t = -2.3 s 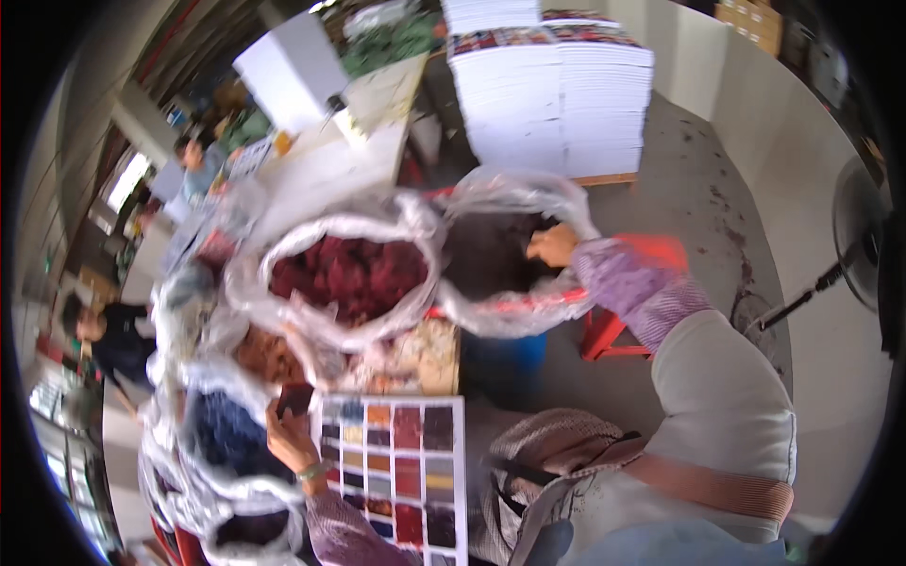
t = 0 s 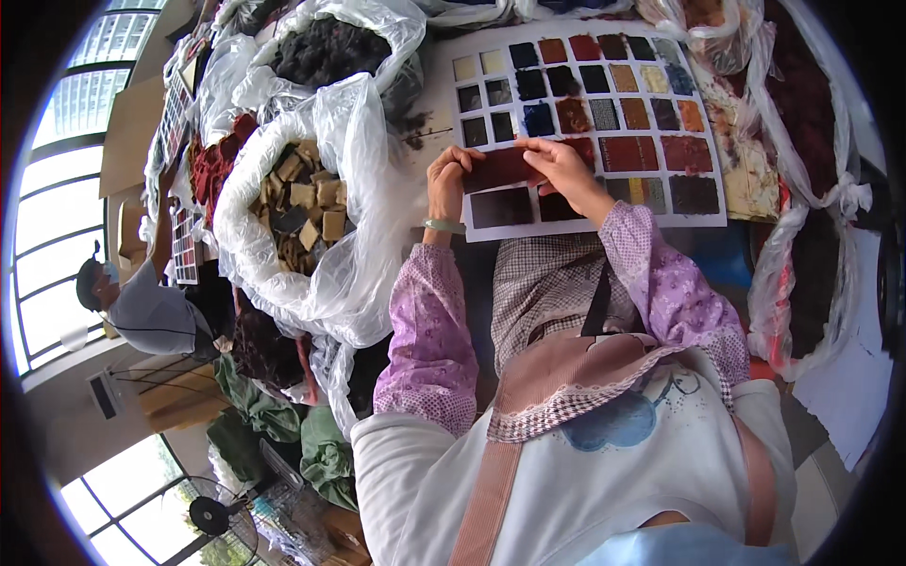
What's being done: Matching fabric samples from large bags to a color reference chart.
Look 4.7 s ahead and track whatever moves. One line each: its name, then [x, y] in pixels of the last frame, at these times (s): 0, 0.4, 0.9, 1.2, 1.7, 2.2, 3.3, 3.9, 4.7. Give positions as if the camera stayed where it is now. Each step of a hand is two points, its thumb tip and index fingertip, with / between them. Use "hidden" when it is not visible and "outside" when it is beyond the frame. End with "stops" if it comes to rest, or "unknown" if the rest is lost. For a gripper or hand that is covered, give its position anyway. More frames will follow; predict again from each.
navy blue fabric swatch: hidden hidden hidden hidden hidden hidden [497, 9] [474, 115] hidden
orange fabric swatch: hidden hidden hidden hidden hidden hidden [719, 2] outside [532, 87]
left hand: [460, 170]/[471, 162] [474, 171]/[482, 161] [501, 189]/[492, 154] [511, 198]/[494, 160] [516, 195]/[496, 158] [559, 18]/[568, 10] [490, 12]/outside [459, 107]/[462, 95] [500, 127]/[497, 122]
right hand: [530, 149]/[518, 142] [524, 162]/[520, 149] [518, 166]/[519, 153] [516, 175]/[510, 166] [558, 146]/[555, 139] [705, 2]/outside [733, 4]/outside [728, 14]/[724, 2] [551, 79]/[549, 81]

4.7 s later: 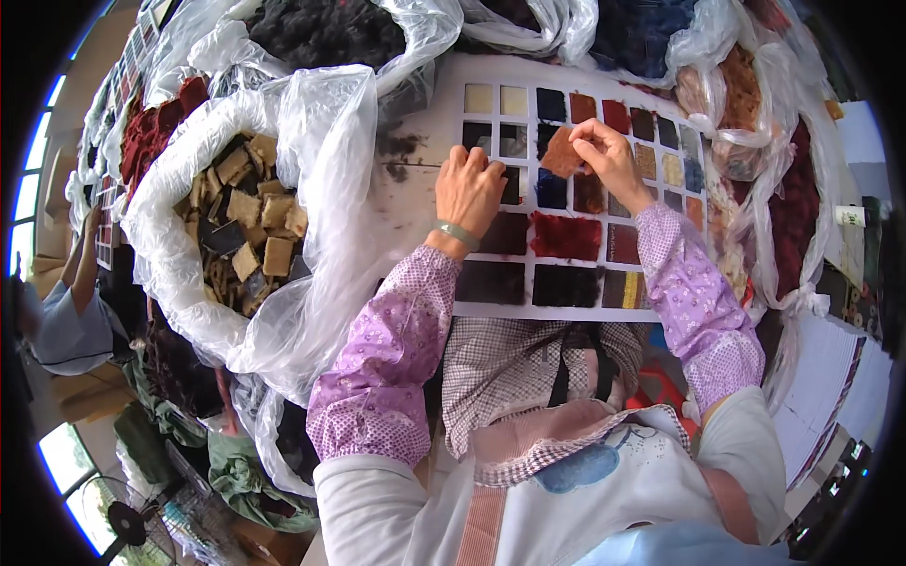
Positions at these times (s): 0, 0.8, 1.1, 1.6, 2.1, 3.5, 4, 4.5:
orange fabric swatch: [563, 153] [508, 184] stops
left hand: [499, 180]/[499, 173] [484, 218]/[473, 175] [502, 230]/[490, 182] [452, 134]/[460, 125] [329, 98]/[322, 62] [302, 26]/[292, 14] [301, 39]/[304, 14] [292, 32]/[280, 12]
right hand: [576, 143]/[572, 144] [519, 185]/[518, 170] [518, 202]/[516, 193] [535, 145]/[529, 138] outside [526, 19]/[531, 12] [531, 9]/[535, 1] [549, 11]/outside

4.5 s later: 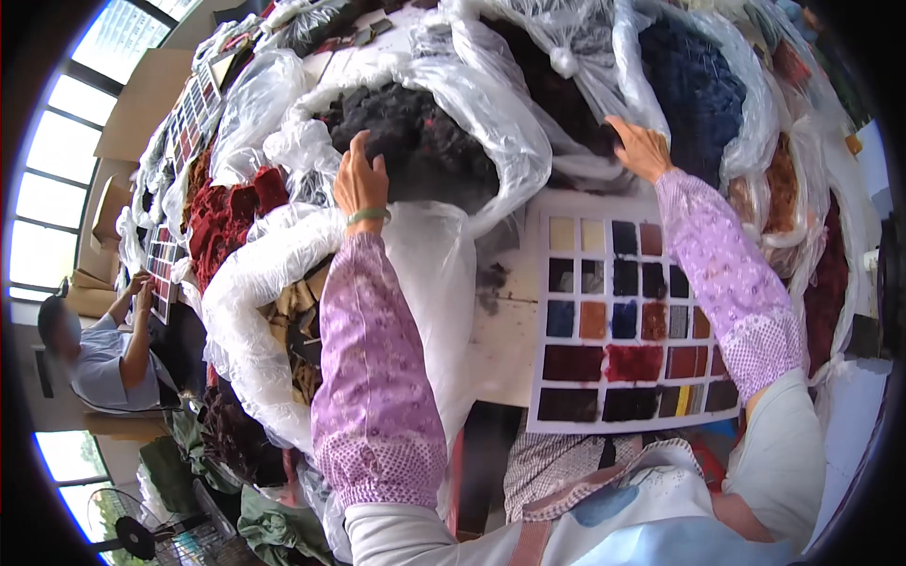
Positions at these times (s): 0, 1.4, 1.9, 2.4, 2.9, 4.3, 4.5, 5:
dark purple fabric swatch: [606, 137] [596, 284] [591, 290] hidden hidden [596, 290] stops
charcoal fabric swatch: [379, 147] [503, 201] [552, 280] [556, 277] [565, 273] [565, 289] stops
left hand: [381, 154]/[368, 129] [483, 214]/[487, 197] [546, 294]/[546, 280] [564, 309]/[560, 286] [568, 312]/[558, 285] [405, 520]/[397, 507] [373, 528]/[363, 519] [434, 418]/[437, 405]
right hand: [618, 140]/[613, 116] [597, 284]/[599, 267] [584, 284]/[581, 267] [571, 293]/[559, 273] [571, 290]/[562, 273] [381, 336]/[375, 316] [389, 329]/[379, 310] [551, 248]/[557, 221]

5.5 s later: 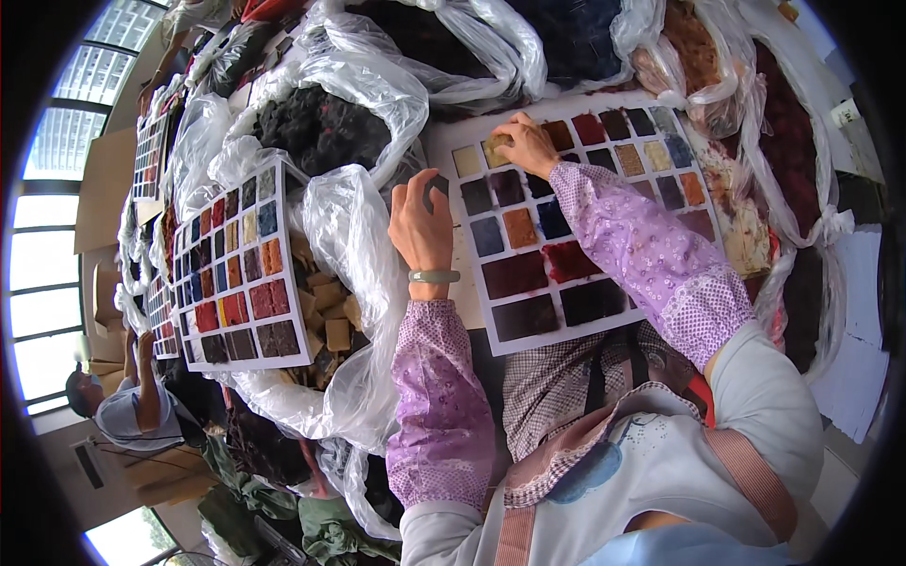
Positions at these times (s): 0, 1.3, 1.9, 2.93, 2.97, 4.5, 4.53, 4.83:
black fabric swatch: [436, 191] [437, 190] [420, 181] [437, 167] [434, 168] [462, 162] stops
left hand: [432, 191]/[431, 170] [436, 199]/[426, 186] [412, 190]/[406, 165] [424, 175]/[415, 150] [425, 175]/[416, 151] [454, 169]/[440, 155] [456, 171]/[445, 156] [457, 180]/[455, 161]
right hand: [498, 150]/[496, 134] [644, 545]/[646, 533] [663, 491]/[657, 469] [706, 503]/[681, 516] [703, 506]/[674, 520] [500, 152]/[495, 142] [502, 154]/[496, 143] [501, 165]/[499, 158]

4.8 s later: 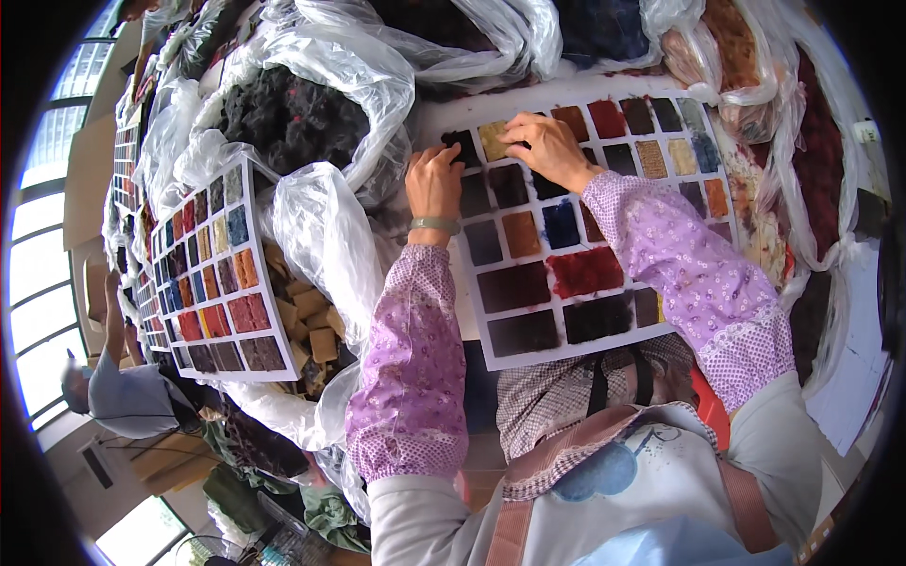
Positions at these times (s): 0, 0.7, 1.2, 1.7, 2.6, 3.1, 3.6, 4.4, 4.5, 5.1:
white fabric color chart: [212, 277] [212, 277] [212, 277] [212, 277] [228, 270] [593, 182] [576, 192] [583, 193] [594, 192] [575, 200]
left hand: [456, 165]/[455, 144] [459, 180]/[467, 144] [336, 292]/[300, 276] [264, 379]/[258, 372] [275, 465]/[258, 433] [523, 410]/[526, 336] [431, 334]/[408, 314] [497, 357]/[467, 342] [497, 351]/[470, 338] [529, 288]/[527, 251]
right hand: [509, 150]/[506, 142] [522, 161]/[497, 146] [505, 240]/[508, 183] [471, 253]/[483, 193] [553, 203]/[455, 203] [762, 212]/[732, 203] [721, 166]/[699, 164] [704, 141]/[706, 126] [715, 146]/[715, 133] [799, 308]/[799, 303]

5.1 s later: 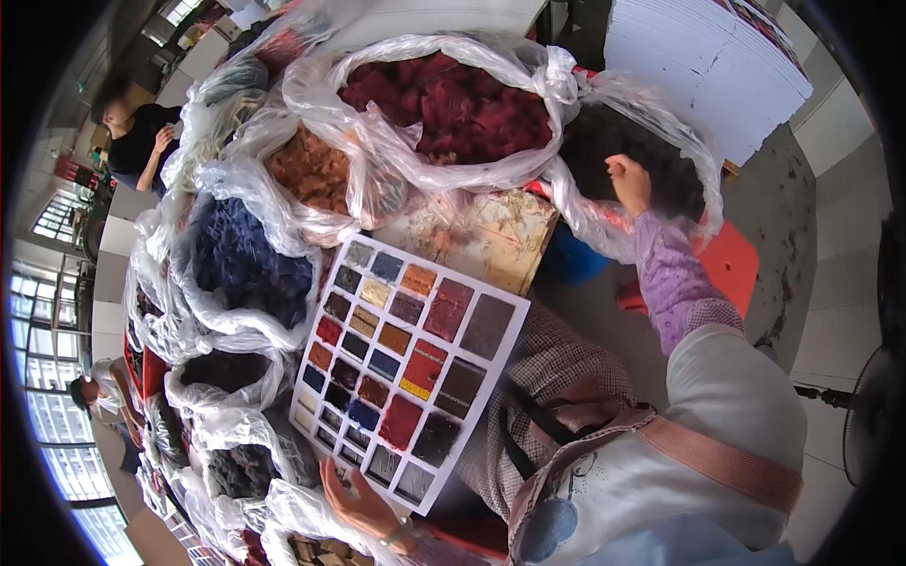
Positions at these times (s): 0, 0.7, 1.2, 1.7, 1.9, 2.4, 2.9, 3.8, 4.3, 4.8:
maroon rectangular fabric swatch: hidden hidden hidden [426, 115] [409, 122] [291, 450] [378, 463] [382, 451] [381, 456] [380, 461]
dark brown rectangular fabric swatch: hidden hidden hidden [643, 160] [650, 154] [502, 249] [414, 469] [412, 474] stops
left hand: [356, 472]/[332, 461] [438, 121]/[435, 103] [410, 99]/[407, 91] [408, 118]/[389, 88] [390, 134]/[370, 103] [301, 469]/[284, 457] [373, 482]/[368, 476] [400, 461]/[367, 447] [414, 525]/[393, 522] [530, 556]/[513, 563]
right hand: [607, 167]/[604, 164] [621, 141]/[620, 125] [635, 158]/[638, 145] [650, 152]/[656, 143] [662, 148]/[666, 137] [515, 227]/[504, 205] [418, 464]/[406, 451] [419, 467]/[412, 461] [371, 506]/[369, 501] [370, 540]/[355, 539]

